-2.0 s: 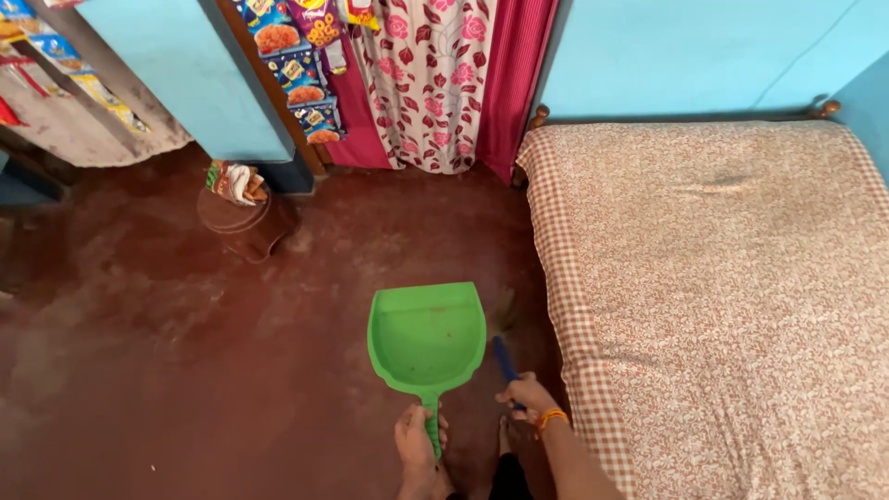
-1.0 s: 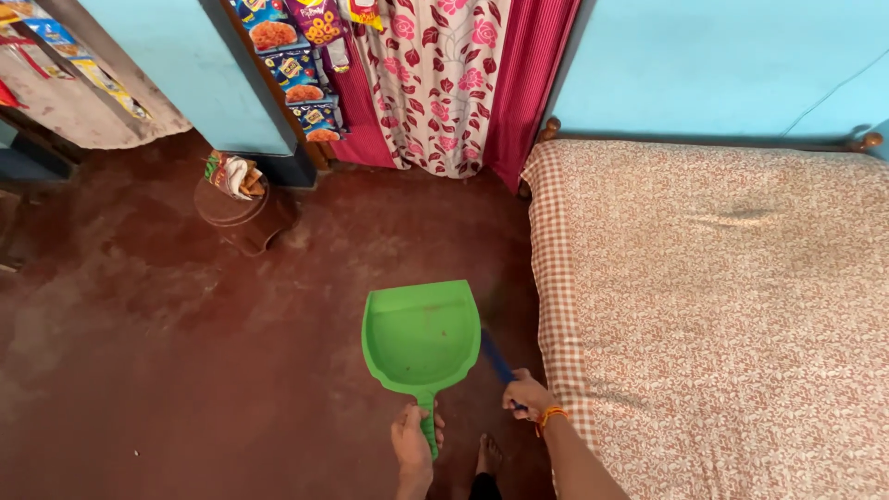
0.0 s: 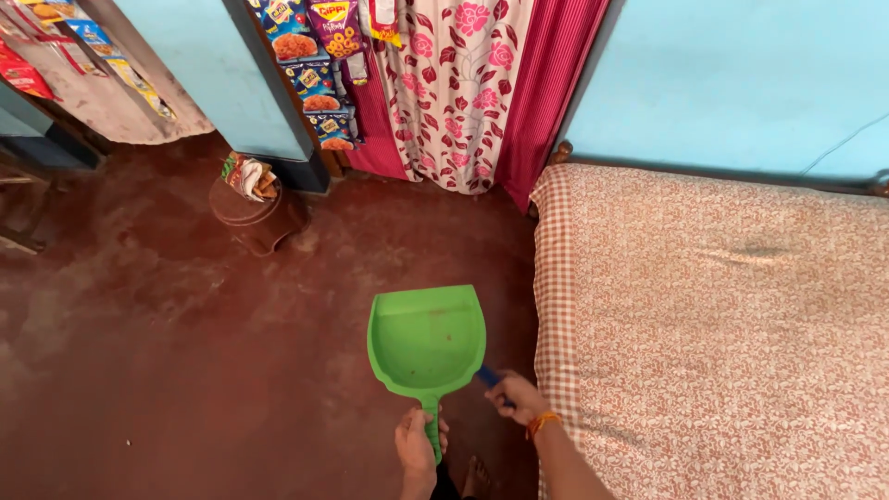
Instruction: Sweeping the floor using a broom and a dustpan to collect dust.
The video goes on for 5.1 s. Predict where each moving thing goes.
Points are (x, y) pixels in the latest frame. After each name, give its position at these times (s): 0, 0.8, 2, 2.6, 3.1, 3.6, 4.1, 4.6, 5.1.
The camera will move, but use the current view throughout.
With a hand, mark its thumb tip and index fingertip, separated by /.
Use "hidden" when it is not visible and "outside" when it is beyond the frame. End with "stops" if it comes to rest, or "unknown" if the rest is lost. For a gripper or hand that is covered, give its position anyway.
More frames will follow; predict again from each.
green plastic dustpan: (426, 344) (420, 314) (396, 282) (383, 270) (378, 269) (393, 264) (408, 248) (410, 227) (416, 222)
blue-handled broom: (486, 375) (485, 350) (457, 313) (443, 315) (452, 235) (460, 292) (512, 229) (479, 228) (500, 243)
left hand: (426, 415)/(437, 410) (417, 378)/(429, 375) (389, 343)/(400, 341) (383, 330)/(393, 327) (386, 331)/(391, 326) (406, 324)/(416, 320) (419, 305)/(429, 302) (416, 281)/(426, 280) (419, 275)/(429, 273)
right hand: (488, 396)/(490, 375) (500, 394)/(502, 366) (461, 329)/(460, 305) (456, 343)/(459, 320) (481, 284)/(481, 261) (481, 311)/(473, 293) (531, 277)/(534, 258) (529, 275)/(530, 260) (521, 283)/(526, 267)

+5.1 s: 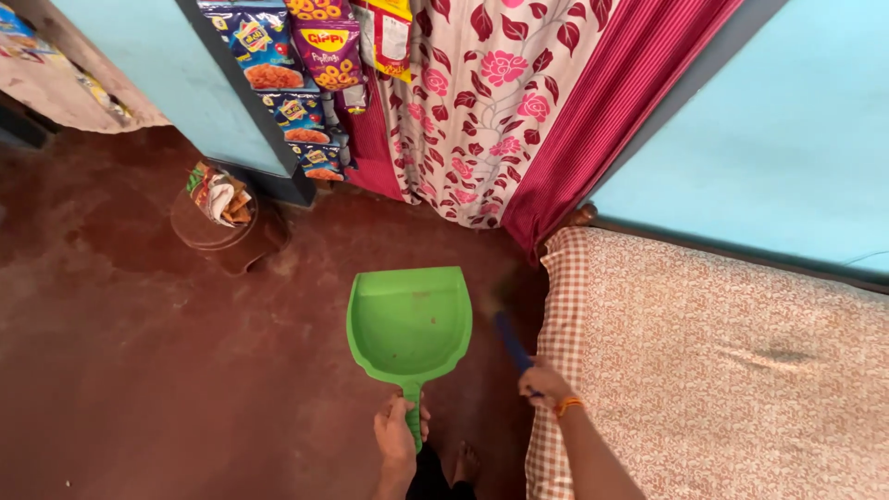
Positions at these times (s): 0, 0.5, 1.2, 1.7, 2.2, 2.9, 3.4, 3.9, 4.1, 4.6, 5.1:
green plastic dustpan: (410, 326) (394, 312) (386, 290) (371, 272) (347, 263) (331, 285) (308, 293) (281, 312) (275, 308) (249, 325) (264, 334)
blue-handled broom: (504, 328) (486, 280) (490, 278) (465, 262) (450, 232) (412, 230) (385, 257) (392, 220) (371, 255) (367, 215) (332, 272)
left hand: (408, 401)/(420, 396) (394, 384)/(407, 378) (379, 361)/(393, 358) (374, 341)/(388, 337) (367, 329)/(379, 322) (366, 347)/(371, 343) (344, 353)/(348, 353) (317, 372)/(323, 365) (312, 367)/(319, 361) (302, 374)/(304, 364) (328, 368)/(334, 361)
right hand: (524, 387)/(530, 358) (531, 346)/(532, 317) (525, 341)/(531, 320) (486, 311)/(491, 288) (495, 283)/(498, 261) (466, 271)/(463, 252) (442, 280)/(436, 265) (430, 260)/(426, 239) (430, 281)/(420, 260) (418, 242)/(410, 223) (410, 255)/(389, 241)

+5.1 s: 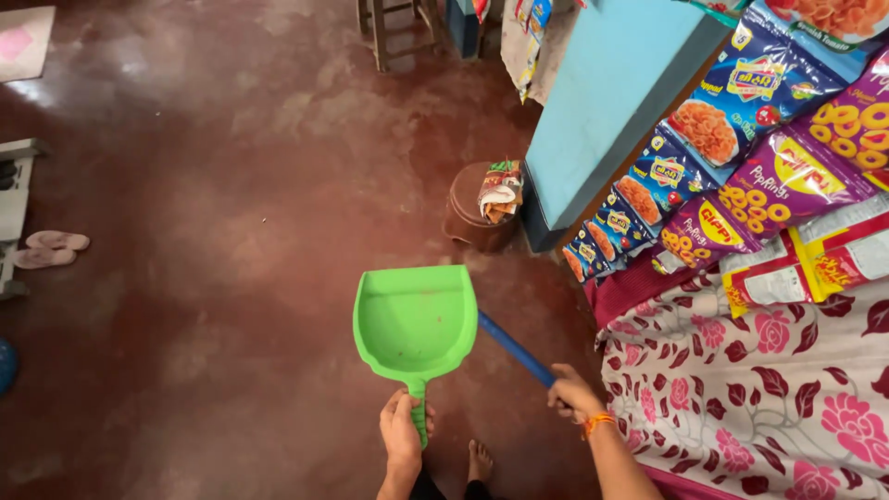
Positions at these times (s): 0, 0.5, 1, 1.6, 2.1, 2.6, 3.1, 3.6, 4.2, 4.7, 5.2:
green plastic dustpan: (415, 325) (365, 352) (313, 358) (252, 380) (207, 416) (212, 442) (229, 489) outside outside outside outside
blue-handled broom: (493, 329) (440, 347) (425, 320) (351, 372) (328, 363) (273, 350) (332, 447) (285, 435) (340, 438) (275, 440) (297, 383)
left hand: (412, 398)/(421, 399) (375, 429)/(385, 424) (328, 431)/(339, 424) (278, 449)/(291, 438) (262, 468)/(271, 452) (282, 472)/(286, 454) outside/(307, 493) outside outside outside outside/(324, 496)
right hand: (551, 398)/(551, 364) (460, 387)/(460, 367) (434, 379)/(443, 359) (355, 388)/(351, 362) (368, 338)/(363, 333) (318, 361)/(325, 356) (347, 446)/(349, 438) (353, 448)/(355, 441) (373, 406)/(374, 401) (358, 420)/(358, 413) (353, 348)/(352, 344)

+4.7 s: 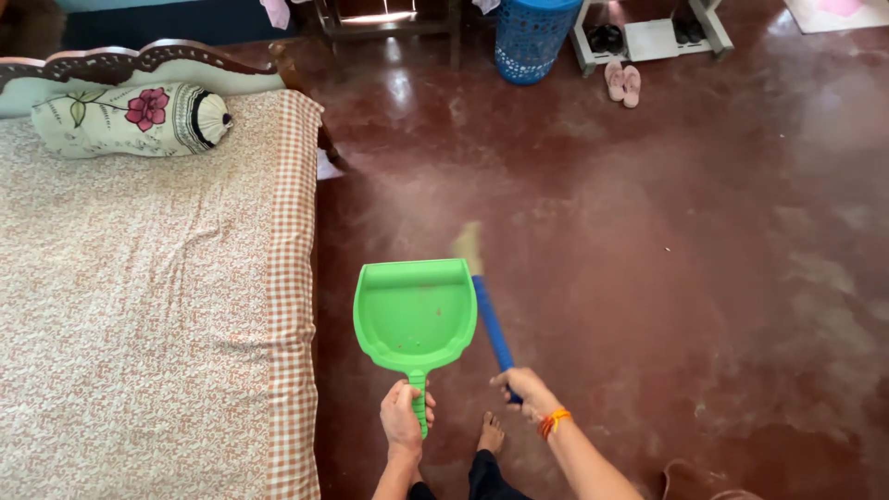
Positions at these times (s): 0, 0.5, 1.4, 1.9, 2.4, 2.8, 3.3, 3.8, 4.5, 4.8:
green plastic dustpan: (415, 317) (440, 301) (452, 250) (443, 214) (408, 193) (422, 163) (435, 122) (423, 111) (396, 93) (353, 73)
blue-handled broom: (485, 303) (528, 317) (523, 279) (497, 255) (492, 220) (493, 156) (494, 154) (472, 119) (450, 90) (410, 110)
left hand: (413, 390)/(426, 385) (438, 371)/(450, 367) (445, 313)/(457, 312) (432, 270)/(444, 271) (399, 246)/(411, 247) (416, 213)/(426, 214) (434, 169)/(444, 170) (431, 158)/(441, 159) (398, 134)/(407, 136) (359, 115)/(370, 115)
right hand: (494, 379)/(500, 379) (560, 374)/(563, 372) (552, 324)/(559, 323) (493, 289)/(498, 288) (515, 265)/(522, 264) (490, 213)/(492, 216) (512, 179)/(519, 177) (483, 163)/(487, 162) (450, 132)/(449, 138) (414, 134)/(417, 134)

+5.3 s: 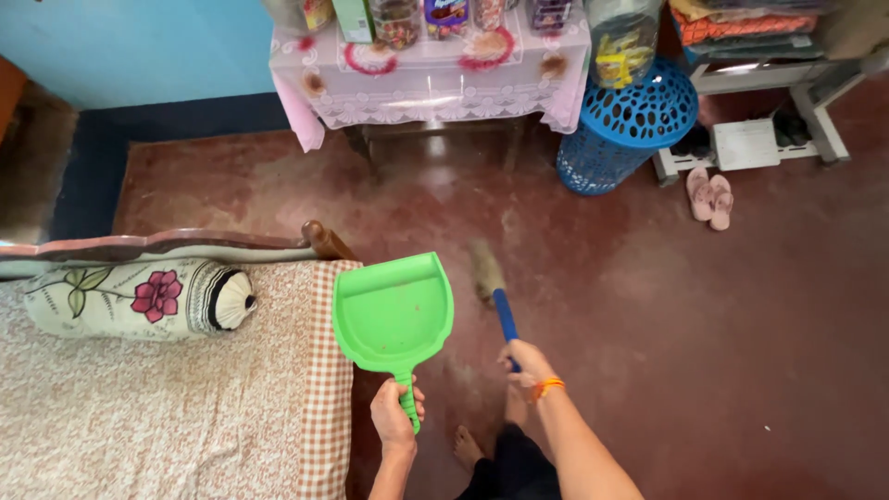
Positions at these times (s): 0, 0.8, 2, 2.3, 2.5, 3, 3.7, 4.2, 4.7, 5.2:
green plastic dustpan: (393, 315) (396, 243) (289, 174) (255, 163) (235, 150) (210, 141) (129, 139) (77, 127) (54, 114) (34, 111)
blue-handled broom: (500, 300) (486, 246) (280, 135) (251, 107) (230, 98) (189, 109) (123, 78) (94, 77) (69, 68) (87, 86)
left hand: (400, 386)/(413, 379) (407, 303)/(419, 299) (316, 221)/(327, 215) (289, 204)/(298, 199) (274, 184)/(283, 179) (256, 165)/(264, 160) (175, 159)/(183, 153) (121, 140)/(130, 136) (90, 126)/(101, 122) (59, 128)/(73, 126)
right hand: (503, 355)/(508, 353) (516, 289)/(526, 285) (357, 179)/(362, 181) (320, 152)/(323, 148) (301, 136)/(303, 130) (272, 125)/(275, 123) (194, 98)/(198, 93) (154, 91)/(155, 87) (121, 80)/(127, 79) (111, 81)/(116, 78)

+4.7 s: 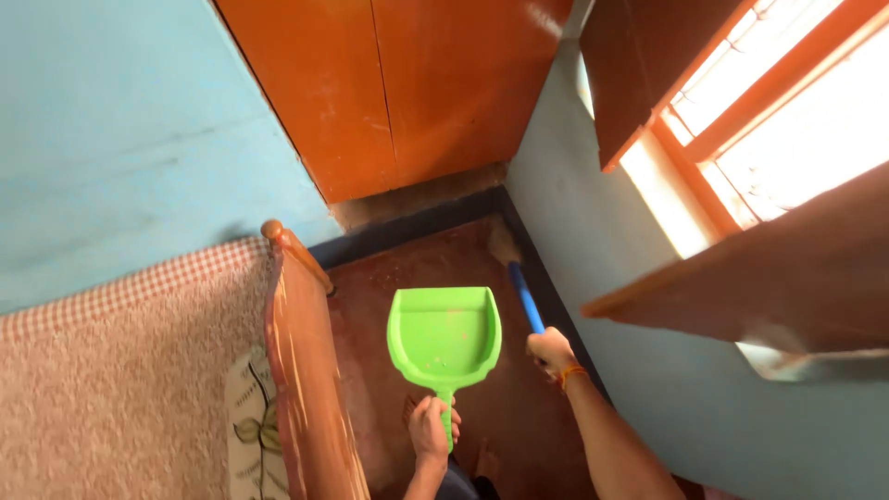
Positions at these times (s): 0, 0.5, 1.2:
green plastic dustpan: (444, 339) (445, 297) (418, 283)
blue-handled broom: (520, 282) (508, 296) (480, 288)
left hand: (439, 403)/(452, 403) (430, 349)/(440, 356) (405, 335)/(414, 342)
right hand: (528, 348)/(533, 353) (523, 330)/(531, 328) (485, 319)/(487, 325)

